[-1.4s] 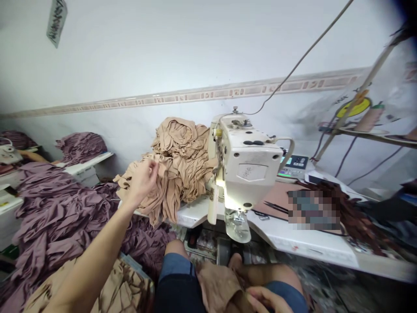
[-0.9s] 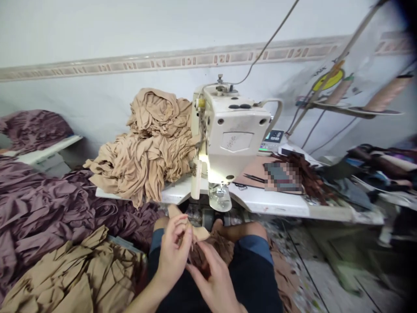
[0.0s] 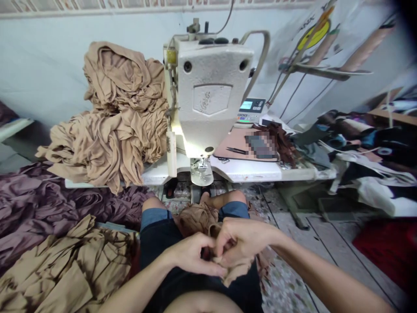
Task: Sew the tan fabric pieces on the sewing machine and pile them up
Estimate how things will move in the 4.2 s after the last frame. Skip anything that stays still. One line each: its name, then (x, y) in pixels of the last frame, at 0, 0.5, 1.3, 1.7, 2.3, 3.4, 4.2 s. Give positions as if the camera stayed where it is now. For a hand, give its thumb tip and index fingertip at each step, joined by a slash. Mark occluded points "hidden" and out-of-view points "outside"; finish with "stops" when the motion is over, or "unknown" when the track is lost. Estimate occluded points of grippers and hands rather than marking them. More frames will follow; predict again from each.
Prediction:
tan fabric piece: (233, 265) (215, 242) (201, 209) (205, 195) (203, 187) (202, 230) (201, 223)
left hand: (227, 280)/(219, 270) (204, 228)/(202, 231) (188, 187)/(191, 194) (191, 174)/(187, 174) (190, 168)/(187, 169) (194, 217)/(196, 212) (192, 208)/(197, 205)
right hand: (221, 265)/(220, 271) (207, 231)/(214, 238) (208, 186)/(209, 195) (213, 174)/(216, 184) (216, 170)/(217, 180) (188, 255)/(212, 251) (211, 208)/(212, 218)

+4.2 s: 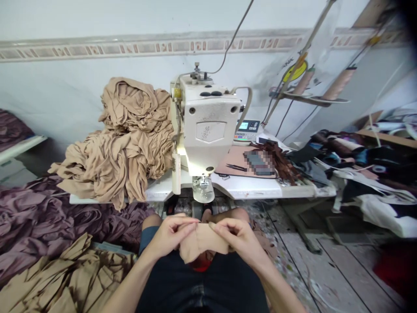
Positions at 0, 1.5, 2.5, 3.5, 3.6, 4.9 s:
tan fabric piece: (203, 242) (209, 215) (198, 245) hidden hidden hidden
tan fabric piece: hidden hidden (87, 158) (189, 252) (202, 285) (206, 265)
left hand: (195, 226)/(199, 223) (185, 189)/(185, 191) (82, 158)/(79, 158) (179, 247)/(173, 255) (184, 254)/(180, 260) (205, 253)/(202, 260)
right hand: (213, 226)/(214, 237) (225, 213)/(226, 227) (222, 241)/(222, 243) (201, 252)/(201, 240) (185, 264)/(186, 245) (210, 260)/(217, 266)

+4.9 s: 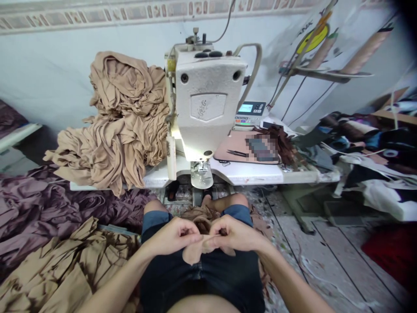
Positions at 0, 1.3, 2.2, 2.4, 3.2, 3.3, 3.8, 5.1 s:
tan fabric piece: (203, 246) (204, 211) (211, 192) (205, 192) (201, 211) (205, 214) (208, 255) (205, 205)
left hand: (202, 236)/(199, 241) (189, 193)/(194, 200) (196, 168)/(189, 168) (188, 171)/(184, 173) (189, 215)/(186, 221) (193, 223)/(188, 227) (206, 244)/(201, 248) (191, 182)/(187, 190)
right hand: (207, 242)/(214, 247) (215, 192)/(214, 201) (217, 171)/(218, 179) (220, 178)/(219, 183) (196, 209)/(197, 216) (197, 219)/(208, 234) (209, 246)/(214, 255) (218, 184)/(217, 191)

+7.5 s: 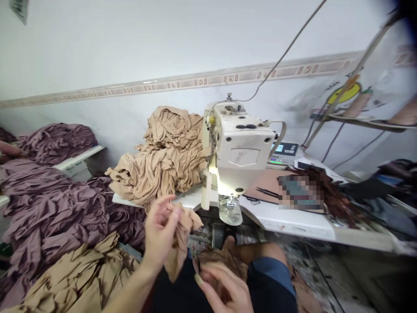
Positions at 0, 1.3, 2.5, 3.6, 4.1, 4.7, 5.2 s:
tan fabric piece: (180, 235) (228, 271) (237, 229) (217, 226) (226, 290) (230, 276) (240, 272)
left hand: (180, 209)/(175, 200) (216, 250)/(224, 253) (225, 203)/(217, 202) (204, 223)/(200, 234) (224, 273)/(226, 270) (224, 255)/(223, 251) (214, 240)/(220, 251)
right hand: (201, 284)/(198, 273) (240, 259)/(240, 278) (248, 210)/(247, 219) (214, 239)/(212, 229) (223, 301)/outside (246, 261)/(248, 278) (251, 251)/(253, 269)

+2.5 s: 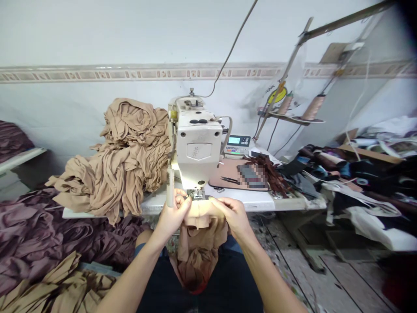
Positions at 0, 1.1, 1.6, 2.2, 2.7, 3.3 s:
tan fabric piece: (203, 219) (187, 221) (197, 277) (200, 263) (206, 257) (208, 250)
left hand: (191, 198)/(185, 198) (173, 220)/(171, 231) (194, 262)/(197, 259) (193, 246)/(193, 243) (183, 235)/(189, 243) (182, 226)/(188, 233)
right hand: (211, 200)/(212, 208) (182, 234)/(181, 224) (193, 289)/(209, 297) (211, 246)/(214, 260) (214, 236)/(217, 251) (222, 225)/(222, 236)

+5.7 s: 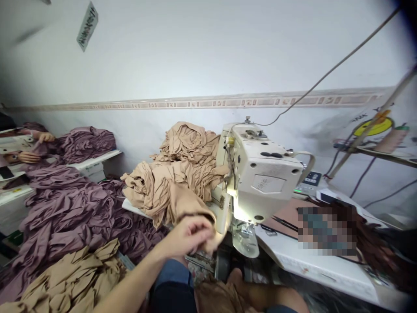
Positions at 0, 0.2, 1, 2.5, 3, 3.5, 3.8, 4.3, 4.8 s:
tan fabric piece: (190, 213) outside outside (250, 262) (248, 260) (226, 251) (230, 256) outside (243, 311)
left hand: (213, 232)/(213, 239) (230, 312)/outside outside (237, 231)/(231, 231) (240, 224)/(231, 222) (208, 225)/(202, 227) (221, 253)/(216, 260) outside (235, 285)/(238, 281)

